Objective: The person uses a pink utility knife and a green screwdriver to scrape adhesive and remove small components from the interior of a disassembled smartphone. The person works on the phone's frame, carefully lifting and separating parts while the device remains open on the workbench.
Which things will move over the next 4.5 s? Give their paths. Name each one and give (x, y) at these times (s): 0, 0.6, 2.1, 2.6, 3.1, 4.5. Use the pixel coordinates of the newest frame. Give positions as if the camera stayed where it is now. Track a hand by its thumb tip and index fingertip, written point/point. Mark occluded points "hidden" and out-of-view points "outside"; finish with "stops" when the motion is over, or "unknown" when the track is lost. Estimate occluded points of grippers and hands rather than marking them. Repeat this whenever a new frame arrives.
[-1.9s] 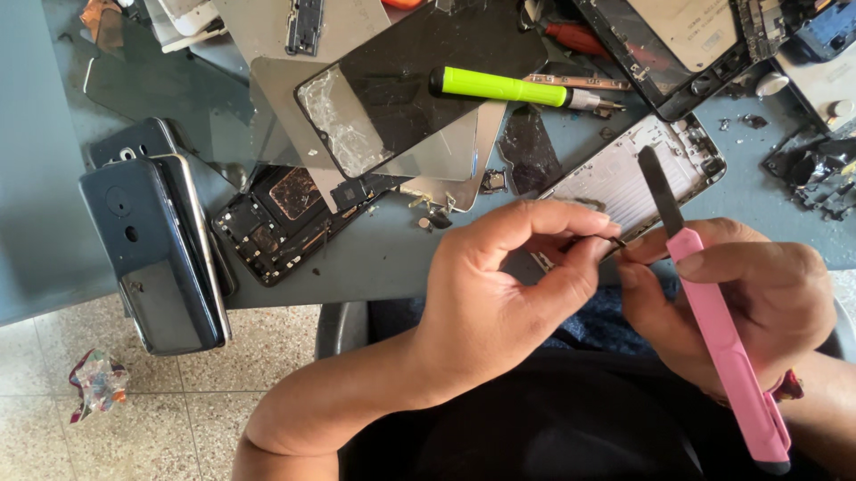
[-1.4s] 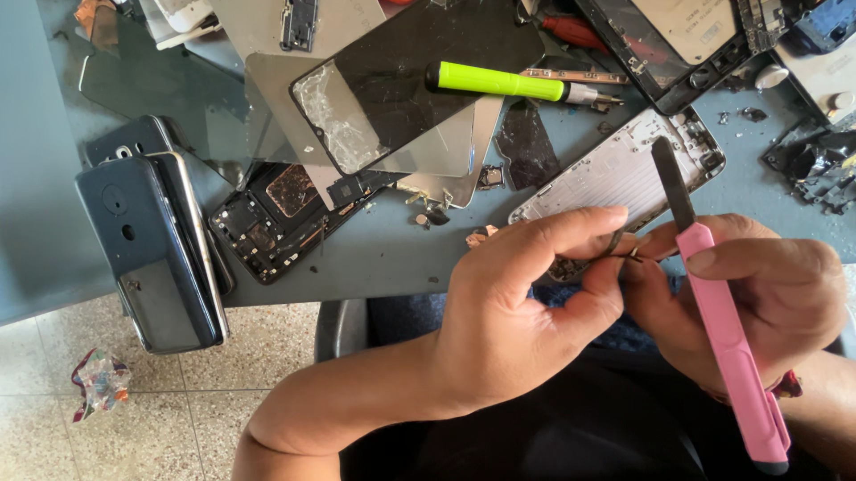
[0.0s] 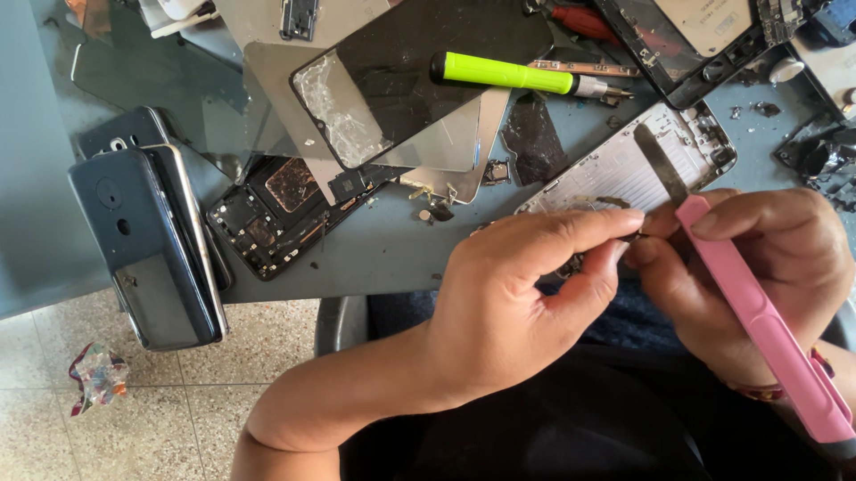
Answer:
pink utility knife: (749, 291) (750, 292) (724, 249) (710, 257) (683, 264) (677, 253)
small black flex cable: (629, 238) (626, 238) (580, 226) (609, 260) (651, 288) (636, 266)
left hand: (615, 256)/(622, 224) (603, 255)/(620, 197) (596, 270)/(590, 208) (629, 302)/(625, 254) (612, 298)/(627, 266) (608, 278)/(621, 261)
right hand: (647, 252)/(710, 219) (647, 261)/(712, 221) (697, 270)/(733, 242) (671, 286)/(725, 253) (676, 274)/(712, 259) (657, 276)/(701, 241)

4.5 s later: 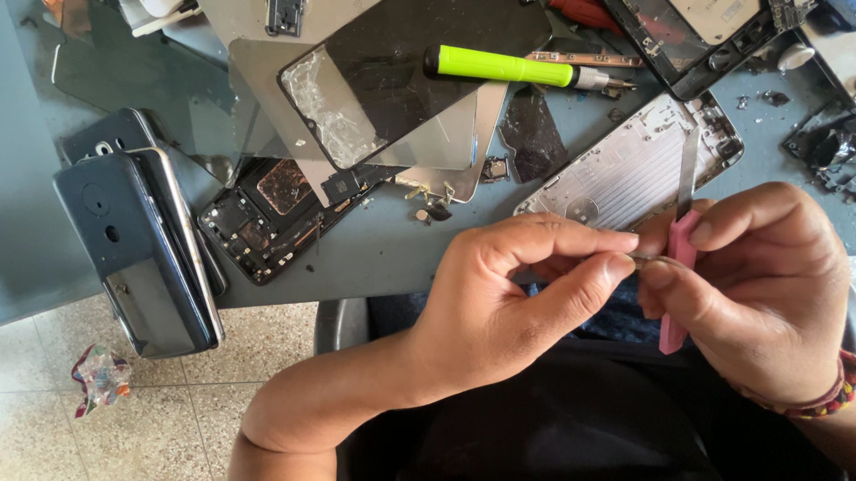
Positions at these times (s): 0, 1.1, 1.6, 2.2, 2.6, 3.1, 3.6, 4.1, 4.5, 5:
pink utility knife: (681, 247) (704, 235) (717, 276) (717, 256) (731, 263) (722, 252) (743, 241) (670, 279) (668, 280) (663, 283)
small black flex cable: (639, 262) (660, 261) (660, 304) (674, 279) (670, 285) (662, 279) (608, 216) (615, 236) (603, 229) (607, 225)
left hand: (611, 276)/(624, 258) (599, 271)/(626, 233) (623, 290)/(632, 267) (626, 285)/(635, 263) (626, 292)/(640, 264) (622, 299)/(620, 282) (585, 262)/(589, 247) (589, 280)/(589, 266) (588, 285)/(590, 271) (595, 280)/(592, 268)
right hand: (661, 271)/(706, 235) (679, 268)/(740, 232) (657, 286)/(699, 269) (675, 278)/(754, 213) (662, 277)/(741, 195) (659, 274)/(705, 212) (765, 230)/(735, 196) (661, 285)/(673, 239) (659, 291)/(668, 244) (655, 293)/(656, 244)

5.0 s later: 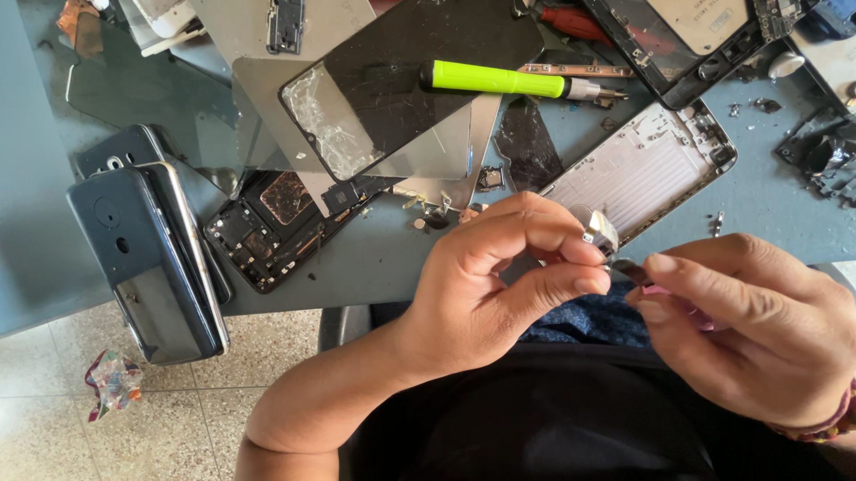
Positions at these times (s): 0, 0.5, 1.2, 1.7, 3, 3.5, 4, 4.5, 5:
pink utility knife: (661, 289) (639, 279) (633, 277) (637, 278) (636, 282) (635, 288) (633, 289) (632, 292) (647, 297)
small black flex cable: (602, 232) (603, 235) (601, 240) (606, 243) (608, 243) (613, 261) (610, 266) (612, 267) (618, 262)
left hand: (590, 287)/(588, 275) (595, 290)/(592, 277) (589, 289)/(589, 275) (590, 290)/(589, 275) (591, 295)/(590, 278) (591, 302)/(587, 283) (590, 304)/(592, 282) stops
right hand: (654, 298)/(653, 250) (646, 299)/(647, 264) (643, 300)/(639, 271) (645, 306)/(644, 267) (648, 301)/(647, 268) (649, 311)/(641, 276) (642, 309)/(634, 275) (639, 307)/(636, 284) (651, 323)/(644, 275)

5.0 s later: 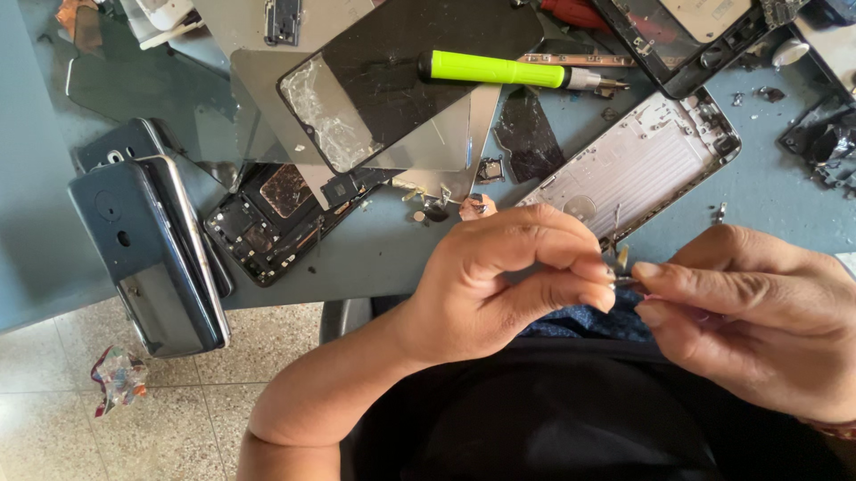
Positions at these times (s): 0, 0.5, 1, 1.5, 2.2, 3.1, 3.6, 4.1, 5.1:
pink utility knife: (649, 290) (679, 300) (643, 283) (648, 293) (642, 291) (641, 300) (642, 286) (645, 288) (820, 156)
small black flex cable: (619, 254) (614, 248) (626, 251) (630, 262) (636, 266) (640, 274) (631, 257) (636, 258) (615, 197)
left hand: (593, 301)/(594, 282) (598, 297)/(597, 275) (595, 286)/(602, 267) (593, 287)/(596, 274) (598, 296)/(613, 278) (600, 298)/(603, 282) (601, 298)/(609, 274) (606, 299)/(606, 280) (580, 233)/(592, 212)
right hand: (653, 317)/(646, 268) (660, 290)/(649, 253) (644, 295)/(656, 251) (651, 294)/(662, 264) (650, 297)/(658, 268) (641, 300)/(659, 281) (645, 290)/(661, 269) (650, 290)/(665, 272) (787, 161)/(797, 149)

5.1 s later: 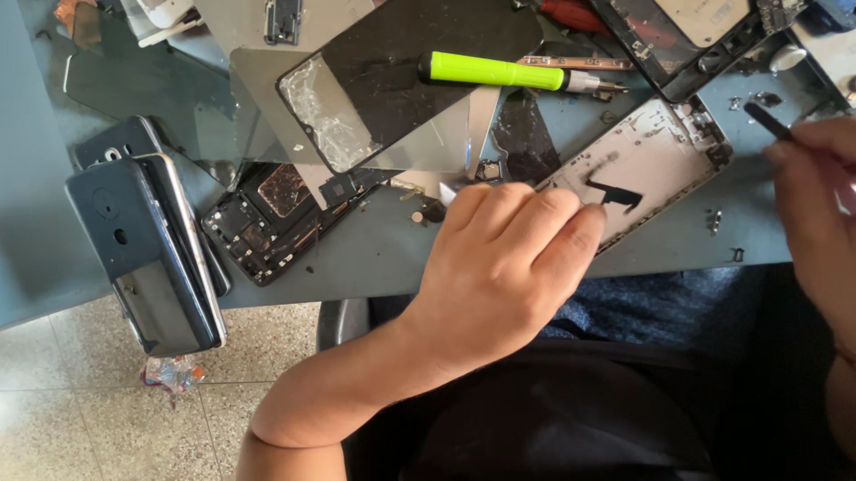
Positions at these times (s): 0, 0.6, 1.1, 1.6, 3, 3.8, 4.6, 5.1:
green screwdriver: (516, 75) (516, 75) (516, 75) (516, 75) (516, 75) (783, 118) (749, 238) (762, 220)
left hand: (578, 235)/(590, 214) (549, 231)/(554, 205) (520, 233)/(521, 206) (525, 240)/(520, 215) (528, 233)/(515, 211) (520, 208)/(515, 185) (593, 279)/(599, 236) (505, 209)/(495, 189)
right hand: (783, 166)/(794, 154) (784, 161)/(797, 146) (692, 269)/(699, 245) (658, 312)/(671, 288) (566, 120)/(581, 62) (705, 127)/(727, 85) (689, 248)/(692, 237) (747, 228)/(760, 206)

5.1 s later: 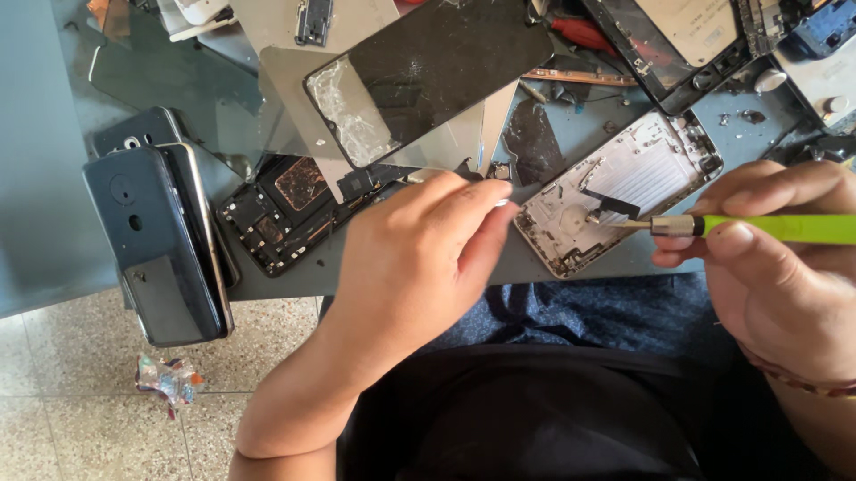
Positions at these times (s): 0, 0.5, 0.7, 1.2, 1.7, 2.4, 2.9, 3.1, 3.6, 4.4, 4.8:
green screwdriver: (749, 227) (694, 290) (671, 282) (657, 274) (652, 272) stops
left hand: (511, 211)/(503, 191) (489, 236)/(502, 194) (524, 236)/(525, 193) (541, 220)/(541, 180) (539, 217)/(539, 182) (552, 201)/(532, 212) stops
right hand: (735, 236)/(746, 216) (630, 264)/(666, 255) (612, 266)/(639, 251) (605, 252)/(624, 238) (602, 256)/(618, 238) (599, 253)/(619, 237) (599, 252)/(620, 236) (599, 248)/(617, 234) (604, 246)/(619, 233) (608, 245)/(613, 249) (607, 249)/(610, 247)

